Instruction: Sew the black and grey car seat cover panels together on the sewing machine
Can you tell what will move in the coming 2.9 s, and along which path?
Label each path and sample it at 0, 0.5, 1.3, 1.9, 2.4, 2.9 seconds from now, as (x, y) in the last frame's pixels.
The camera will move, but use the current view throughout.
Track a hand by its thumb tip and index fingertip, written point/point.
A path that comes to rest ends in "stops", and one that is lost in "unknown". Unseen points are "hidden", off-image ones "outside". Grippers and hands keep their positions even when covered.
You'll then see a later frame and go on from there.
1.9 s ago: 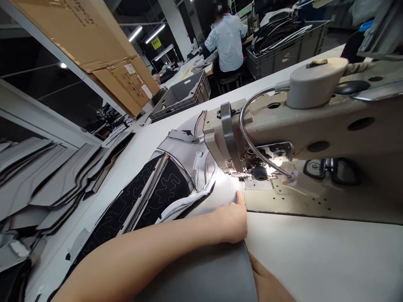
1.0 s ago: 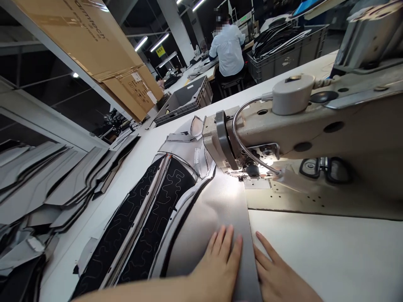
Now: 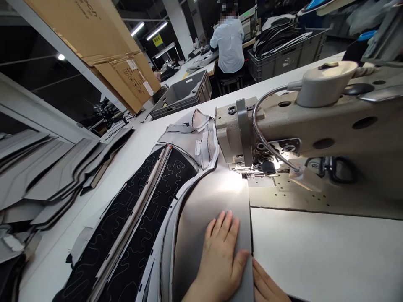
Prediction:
black and grey seat cover with orange stripe: (165, 214) (168, 205) (170, 199) (169, 183) (169, 171) (167, 165)
left hand: (244, 251)/(238, 221) (248, 243)/(247, 214) (226, 235)/(244, 219) (235, 204)/(246, 201) (234, 188)/(242, 189) (234, 172)/(240, 174)
right hand: (249, 287)/(233, 272) (253, 278)/(236, 269) (255, 277)/(237, 266) (245, 251)/(237, 233) (240, 236)/(233, 215) (243, 233)/(233, 216)

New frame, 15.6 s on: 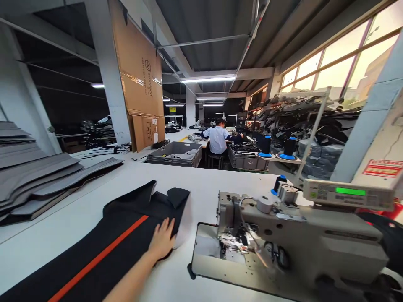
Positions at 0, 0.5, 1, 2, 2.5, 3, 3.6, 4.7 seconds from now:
black and grey seat cover with orange stripe: (110, 247) (91, 297) outside (136, 293) (127, 300) outside outside outside
grey and black panel with white fabric flap: hidden (177, 171) (121, 254) (148, 246) (127, 251) (141, 255) (153, 268) (157, 268)
left hand: (172, 232)/(171, 218) (131, 281)/(155, 258) (92, 256)/(97, 248) (194, 260)/(197, 222) (164, 252)/(182, 241) (207, 272)/(209, 260) (213, 283)/(218, 262) (215, 276)/(226, 255)

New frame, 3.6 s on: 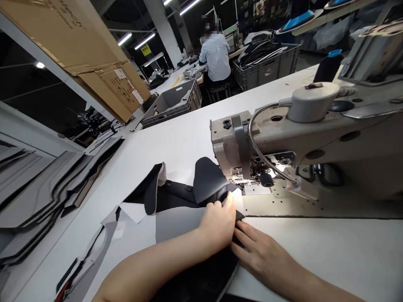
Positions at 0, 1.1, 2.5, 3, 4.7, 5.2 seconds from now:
black and grey seat cover with orange stripe: (186, 273) (187, 274) (190, 276) (192, 291) hidden hidden
grey and black panel with white fabric flap: (157, 231) (159, 232) (161, 232) (170, 238) hidden hidden
left hand: (230, 220)/(234, 199) (231, 215)/(241, 192) (236, 205)/(241, 198) (232, 222)/(235, 218) unknown
right hand: (237, 247)/(229, 240) (247, 248)/(235, 241) (255, 237)/(239, 229) (245, 267)/(237, 258) unknown

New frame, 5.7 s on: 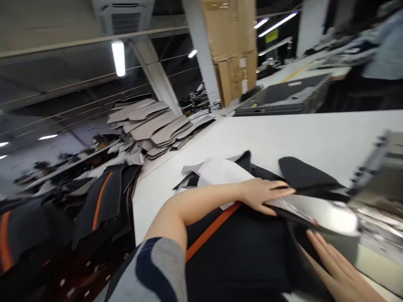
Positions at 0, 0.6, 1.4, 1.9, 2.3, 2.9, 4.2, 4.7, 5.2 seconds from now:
black and grey seat cover with orange stripe: (217, 239) (249, 193) (253, 192) (254, 193) (259, 188) (268, 183) (259, 179) (233, 184) (198, 188)
grey and black panel with white fabric flap: (242, 180) (246, 215) (244, 211) (249, 213) (254, 211) (261, 208) (273, 199) (216, 200) (183, 206)
left hand: (274, 213)/(291, 193) (325, 278)/(318, 265) (284, 239)/(303, 235) (316, 256)/(321, 248) (334, 244)/(331, 241) (315, 211)/(336, 213) (329, 218)/(341, 214) (290, 225)/(300, 221) (233, 216)/(243, 208)

